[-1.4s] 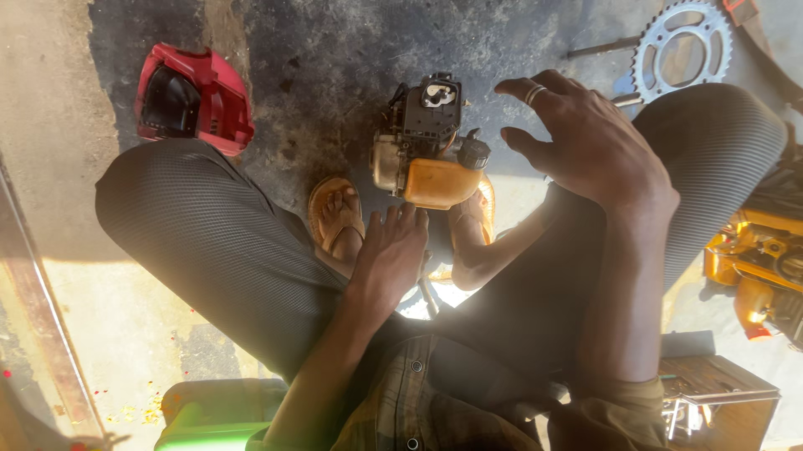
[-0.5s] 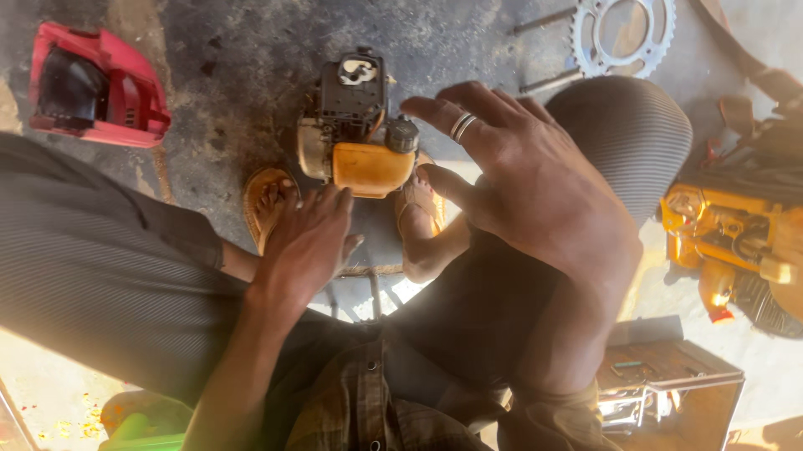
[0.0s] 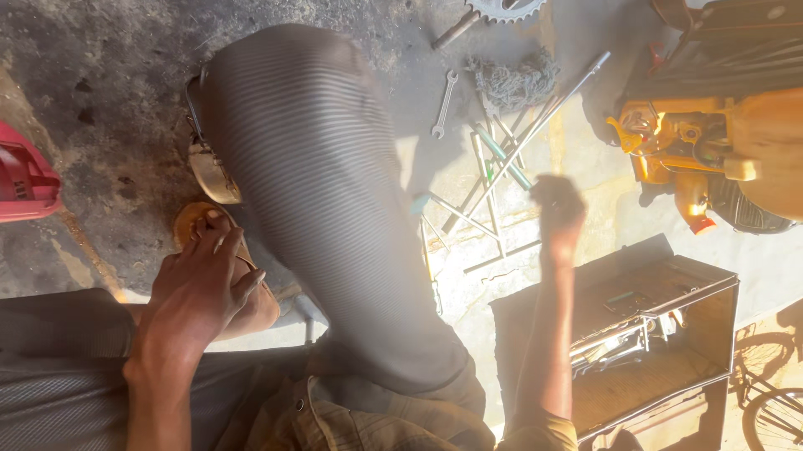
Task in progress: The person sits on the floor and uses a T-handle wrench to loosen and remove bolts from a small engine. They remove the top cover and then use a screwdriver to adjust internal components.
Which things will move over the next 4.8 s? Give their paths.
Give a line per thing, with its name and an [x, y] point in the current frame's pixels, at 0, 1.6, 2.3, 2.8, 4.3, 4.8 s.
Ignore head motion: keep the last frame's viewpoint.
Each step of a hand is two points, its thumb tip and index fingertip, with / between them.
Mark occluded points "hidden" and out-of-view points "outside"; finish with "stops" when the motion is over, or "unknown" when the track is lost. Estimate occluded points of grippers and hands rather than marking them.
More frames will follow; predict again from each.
metal T-handle wrench: hidden outside outside [62, 8] hidden hidden
small engine with orange fuel tank: [211, 157] [199, 166] [186, 159] [188, 159] [197, 156] [198, 156]
left hand: [260, 274]/[232, 225] [287, 154]/[165, 114] [293, 153]/[161, 113] [297, 151]/[166, 113] [305, 155]/[221, 119] [300, 160]/[220, 116]
right hand: [545, 188]/[538, 180] outside outside outside unknown

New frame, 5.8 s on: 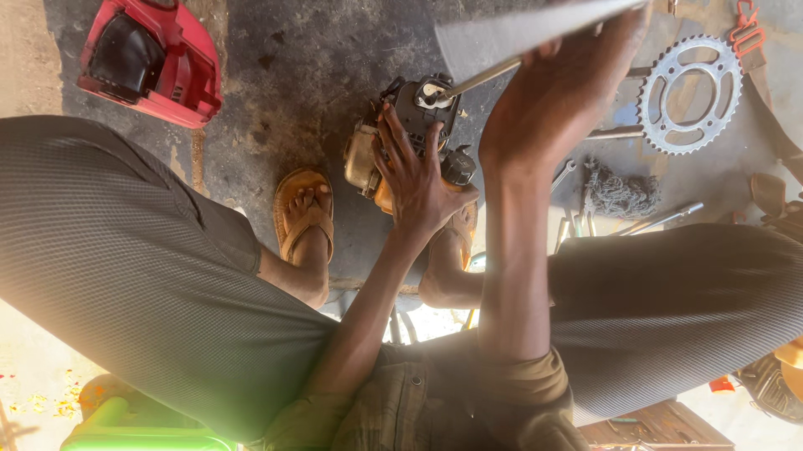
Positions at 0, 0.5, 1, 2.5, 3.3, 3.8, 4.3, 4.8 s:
metal T-handle wrench: [514, 60] [556, 12] [528, 54] outside [541, 29] [558, 35] [528, 40] [551, 32]
right hand: [627, 15]/[569, 21] [586, 32]/outside outside [653, 4]/outside outside/[543, 25] outside/[599, 25] outside/[554, 26] outside/[575, 13]

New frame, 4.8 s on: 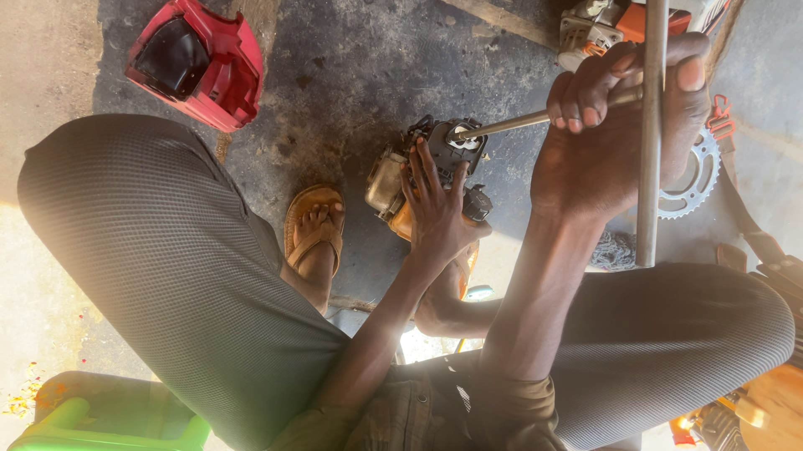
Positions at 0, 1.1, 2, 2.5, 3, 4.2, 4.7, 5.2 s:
metal T-handle wrench: [596, 105] [603, 108] [600, 108] [584, 96] [589, 91] [537, 99] [563, 109] [565, 99]
right hand: [707, 77]/[619, 93] [716, 84]/[632, 96] [710, 82]/[626, 114] [613, 60]/[600, 39] [641, 62]/[647, 53] [582, 71]/[552, 38] [622, 89]/[599, 87] [618, 82]/[598, 63]

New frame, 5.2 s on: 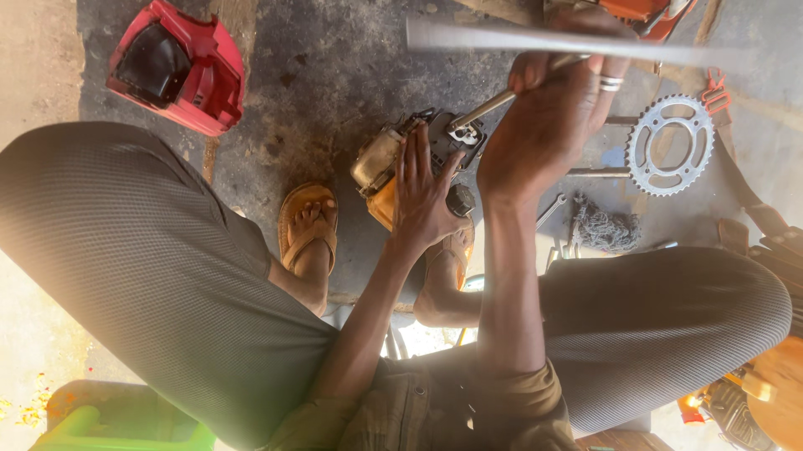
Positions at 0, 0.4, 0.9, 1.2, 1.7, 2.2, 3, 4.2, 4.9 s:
metal T-handle wrench: [533, 78] [544, 65] [536, 63] [556, 52] [555, 64] [531, 61] [542, 58] [557, 138] [558, 148]
small engine with orange fuel tank: [413, 175] [412, 175] [412, 173] [410, 173] [414, 166] [410, 176] [408, 169] [405, 195] [398, 195]
black plastic air filter housing: [453, 143] [450, 142] [449, 141] [447, 139] [448, 136] [441, 142] [442, 133] [435, 166] [436, 168]
left hand: [463, 221]/[461, 147] [461, 220]/[459, 144] [460, 217]/[456, 143] [461, 217]/[453, 142] [458, 217]/[454, 143] [458, 218]/[452, 146] [453, 211]/[446, 138] [435, 159]/[430, 139] [437, 157]/[438, 141]
right hand: [584, 56]/[564, 38] [629, 48]/[592, 10] [590, 40]/[570, 17] [542, 30]/outside [593, 21]/[545, 32] [576, 33]/[550, 2] [603, 28]/[565, 18] [571, 86]/[541, 89] [574, 89]/[549, 102]

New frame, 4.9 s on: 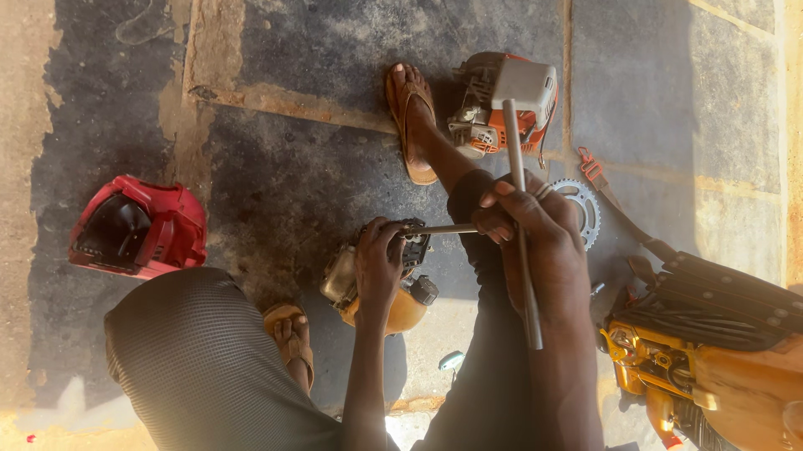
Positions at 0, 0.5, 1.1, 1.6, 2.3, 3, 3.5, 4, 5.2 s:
metal T-handle wrench: [508, 227] [518, 218] [538, 212] [564, 211] [555, 213] [546, 218] [542, 211] [529, 209] hidden
left hand: [404, 239]/[402, 226] [407, 235]/[400, 231] [400, 230]/[395, 228] [394, 233]/[395, 230] [417, 243]/[417, 231] [419, 239]/[415, 235] [376, 225]/[378, 221] [355, 232]/[356, 216] [227, 283]/[225, 271]
right hand: [507, 187]/[493, 198] [529, 180]/[516, 193] [560, 173]/[543, 187] [582, 175]/[557, 194] [568, 173]/[552, 188] [557, 176]/[544, 182] [556, 170]/[541, 182] [542, 167]/[532, 179] unknown

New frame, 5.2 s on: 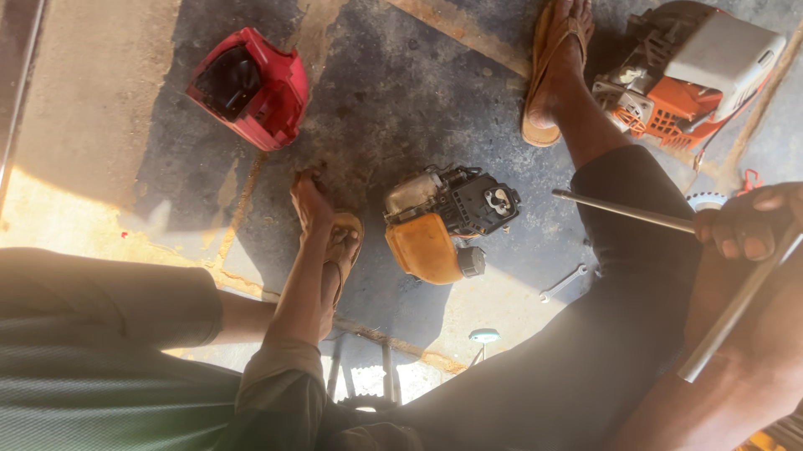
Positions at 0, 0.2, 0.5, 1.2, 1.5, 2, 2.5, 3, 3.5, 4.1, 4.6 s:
metal T-handle wrench: hidden hidden [720, 234] [746, 240] [730, 236] [729, 235] [736, 237] [711, 230] [674, 211] [629, 194] [596, 185]
black plastic air filter housing: [484, 205] [484, 205] [484, 205] [498, 213] [493, 208] [493, 208] [489, 206] [490, 209] [503, 205] [501, 204] [493, 194]
left hand: [314, 183]/[317, 171] [320, 181]/[322, 169] [317, 181]/[319, 168] [508, 250]/[521, 184] [495, 244]/[505, 183] [496, 245]/[503, 185] [490, 234]/[503, 185] [488, 241]/[503, 191] [503, 245]/[512, 194] [499, 243]/[517, 188] [493, 237]/[513, 173]

